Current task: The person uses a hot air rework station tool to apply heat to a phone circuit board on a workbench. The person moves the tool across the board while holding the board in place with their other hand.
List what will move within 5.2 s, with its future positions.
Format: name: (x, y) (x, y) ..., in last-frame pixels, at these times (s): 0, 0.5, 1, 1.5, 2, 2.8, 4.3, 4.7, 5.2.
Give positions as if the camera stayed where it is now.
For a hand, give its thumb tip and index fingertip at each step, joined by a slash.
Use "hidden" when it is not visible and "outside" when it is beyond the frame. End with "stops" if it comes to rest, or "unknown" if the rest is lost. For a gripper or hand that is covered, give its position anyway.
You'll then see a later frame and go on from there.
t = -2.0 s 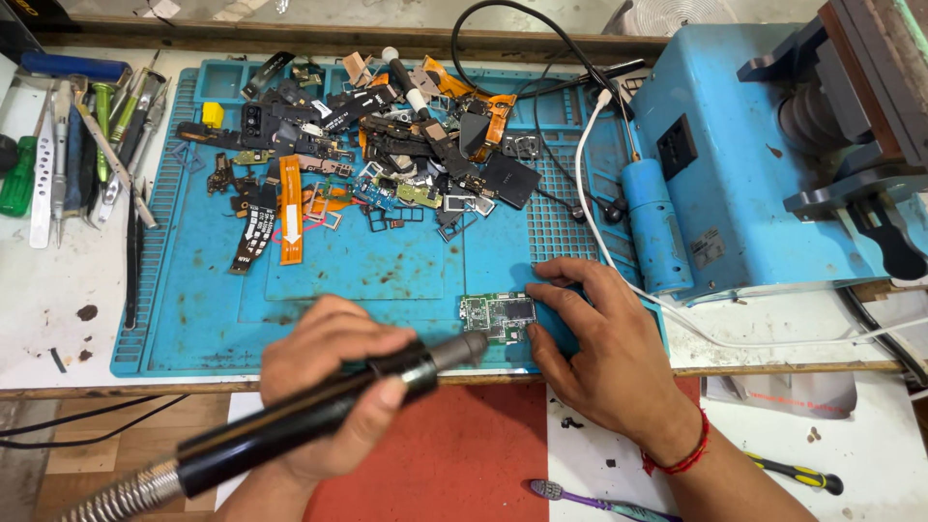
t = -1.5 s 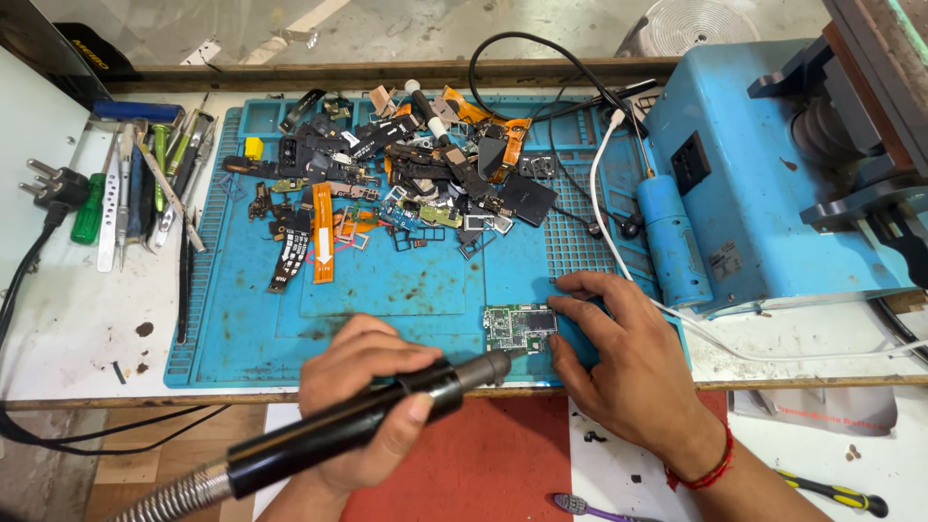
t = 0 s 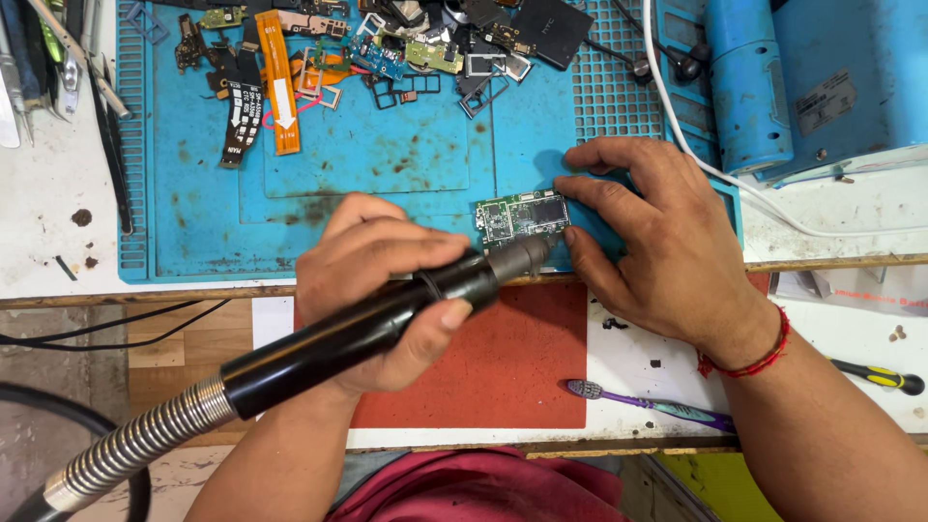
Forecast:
black hot air gun: (360, 332) (358, 318) (349, 322) (340, 315) (329, 310) (314, 314) (332, 308) (342, 305) (291, 135)
green phone circuit board: (522, 220) (522, 219) (520, 216) (524, 214) (525, 214) (536, 200) (517, 224) (517, 205) (534, 209)
left hand: (458, 285)/(441, 231) (454, 273)/(435, 222) (446, 276)/(427, 232) (453, 276)/(432, 226) (435, 263)/(417, 222) (420, 267)/(410, 230) (442, 279)/(425, 233) (447, 260)/(428, 221) (408, 128)/(443, 122)
right hand: (571, 234)/(562, 184) (574, 234)/(564, 185) (573, 232)/(564, 182) (569, 228)/(566, 173) (570, 227)/(565, 174) (559, 235)/(565, 168) (566, 237)/(557, 179) (568, 224)/(564, 172) (589, 219)/(591, 164)

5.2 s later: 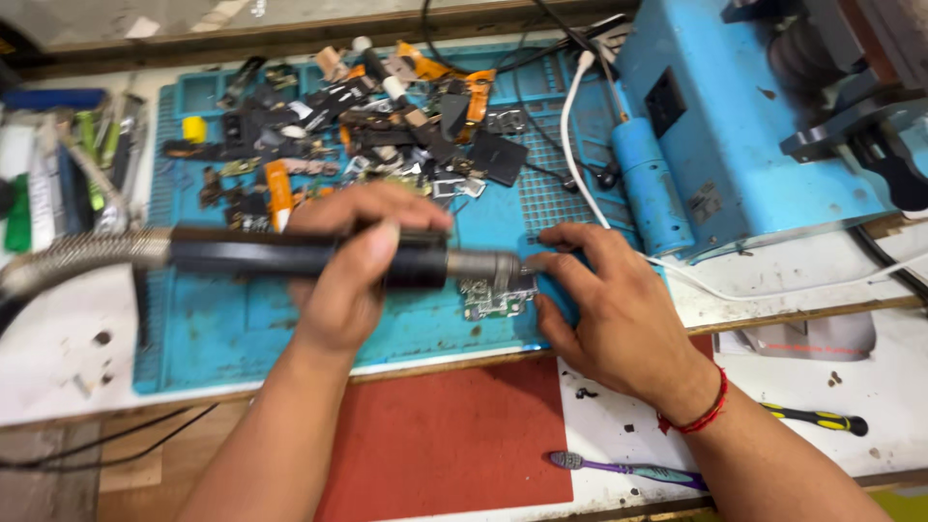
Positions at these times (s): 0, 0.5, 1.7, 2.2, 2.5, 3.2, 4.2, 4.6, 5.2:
black hot air gun: (307, 257) (326, 307) (337, 306) (342, 298) (342, 305) (349, 311) (350, 292) (354, 279) (352, 327)
green phone circuit board: (496, 296) (498, 294) (501, 286) (500, 291) (497, 282) (495, 281) (487, 286) (482, 281) (487, 297)
left hand: (391, 246)/(417, 238) (427, 285)/(429, 258) (437, 282)/(435, 259) (433, 281)/(433, 258) (436, 291)/(439, 265) (434, 302)/(435, 277) (423, 274)/(424, 250) (423, 262)/(418, 239) (435, 320)/(437, 291)
right hand: (541, 300)/(535, 258) (540, 306)/(533, 261) (540, 300)/(533, 258) (540, 299)/(532, 258) (540, 299)/(532, 255) (538, 303)/(525, 257) (527, 292)/(521, 252) (524, 288)/(517, 254) (534, 314)/(526, 273)

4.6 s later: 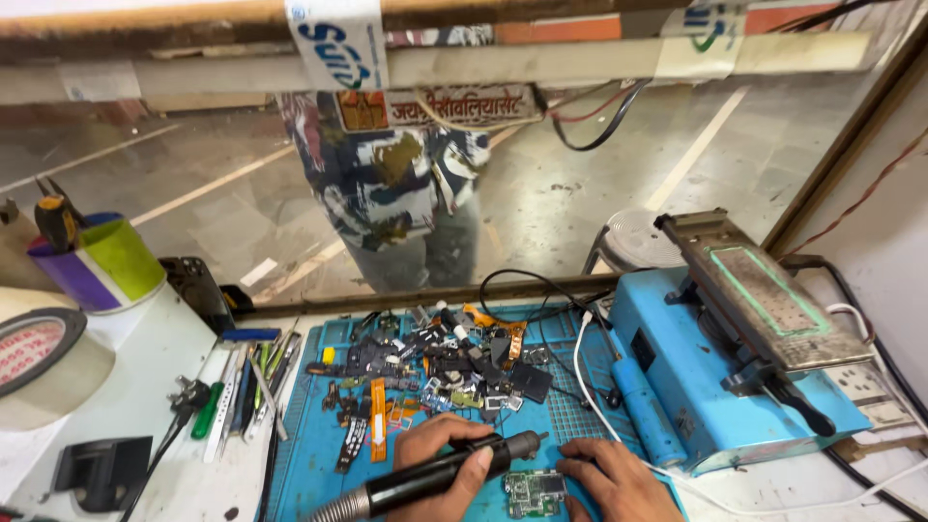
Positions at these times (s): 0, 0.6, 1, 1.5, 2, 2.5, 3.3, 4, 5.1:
black hot air gun: (438, 474) (439, 511) (431, 506) (410, 500) (417, 505) (420, 498) (424, 509) (427, 505) (425, 516)
green phone circuit board: (535, 493) (540, 503) (545, 509) (541, 511) (544, 513) (544, 500) (545, 510) stops
left hand: (490, 463)/(486, 445) (501, 509)/(501, 486) (497, 498)/(496, 476) (485, 496)/(483, 481) (487, 486)/(484, 467) (491, 491)/(488, 475) (497, 489)/(488, 472) (501, 497)/(493, 482) (499, 509)/(496, 486)
right hand: (575, 504)/(565, 468) outside/(572, 480) stops

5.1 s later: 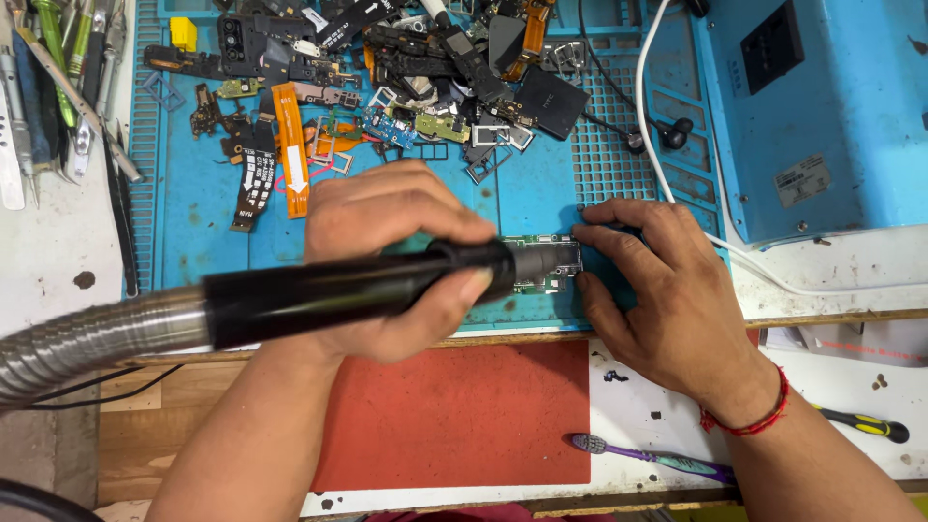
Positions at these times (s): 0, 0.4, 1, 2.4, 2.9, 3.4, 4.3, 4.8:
black hot air gun: (362, 289) (376, 284) (359, 295) (363, 290) (383, 301) (369, 276) (340, 271) (342, 279)
left hand: (487, 282)/(483, 245) (493, 290)/(488, 253) (486, 282)/(480, 240) (483, 302)/(480, 253) (495, 304)/(489, 255) (481, 283)/(477, 247) (458, 266)/(457, 234) (465, 278)/(465, 247)
right hand: (587, 283)/(580, 233) (584, 282)/(578, 231) (585, 282)/(578, 230) (588, 282)/(595, 217) (575, 333)/(606, 257) (581, 323)/(573, 251) (580, 281)/(575, 234) (582, 278)/(573, 233)

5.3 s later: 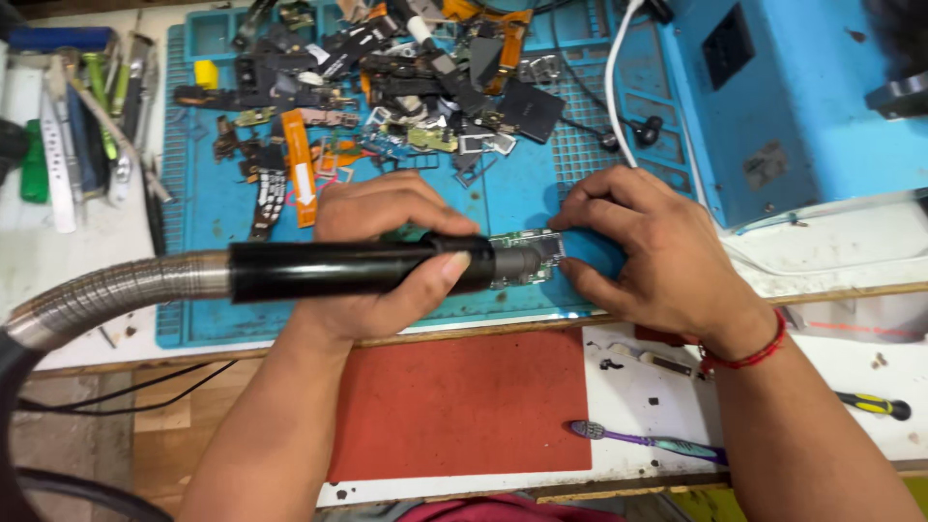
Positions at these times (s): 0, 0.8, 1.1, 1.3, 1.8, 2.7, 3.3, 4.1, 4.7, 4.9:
black hot air gun: (362, 267) (351, 253) (362, 315) (351, 306) (334, 312) (313, 313) (349, 310) (331, 296) (338, 312) (317, 307)
left hand: (464, 256)/(462, 231) (446, 231)/(442, 205) (446, 286)/(444, 261) (431, 280)/(436, 252) (419, 282)/(428, 259) (403, 277)/(413, 254) (434, 282)/(432, 245) (430, 277)/(432, 242) (427, 286)/(429, 250) (418, 285)/(423, 251)

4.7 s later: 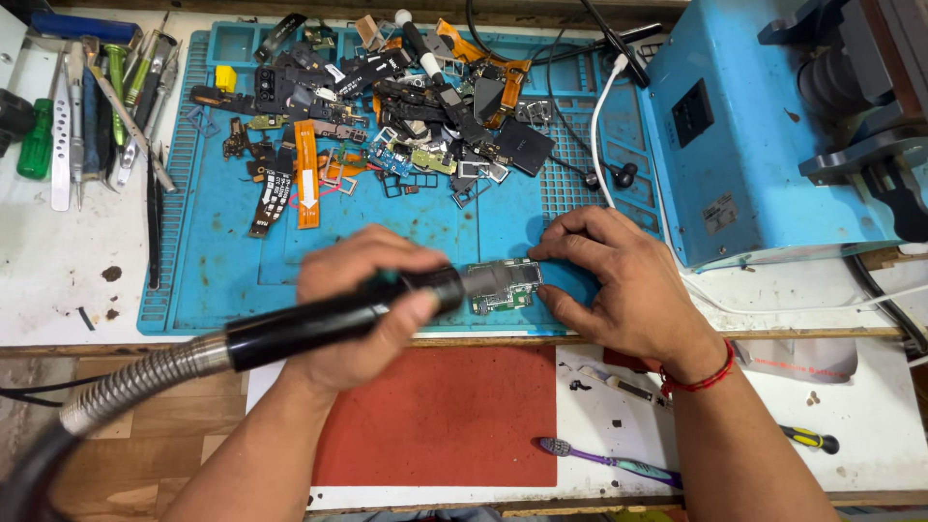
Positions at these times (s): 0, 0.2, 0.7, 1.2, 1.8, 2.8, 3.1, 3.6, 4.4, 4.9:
black hot air gun: (345, 316) (327, 310) (341, 305) (310, 329) (337, 273) (329, 325) (327, 326) (335, 327) (328, 303) (336, 315)
left hand: (430, 298)/(432, 268) (422, 297)/(426, 268) (429, 298)/(429, 266) (393, 306)/(393, 276) (362, 269)/(380, 253) (413, 307)/(417, 277) (416, 299)/(420, 272) (423, 311)/(423, 281) (418, 276)/(417, 252) (423, 281)/(417, 253)
right hand: (548, 295)/(538, 257) (547, 295)/(537, 258) (543, 294)/(533, 258) (537, 301)/(526, 264) (565, 302)/(556, 268) (547, 302)/(529, 255) (535, 298)/(524, 254) stops

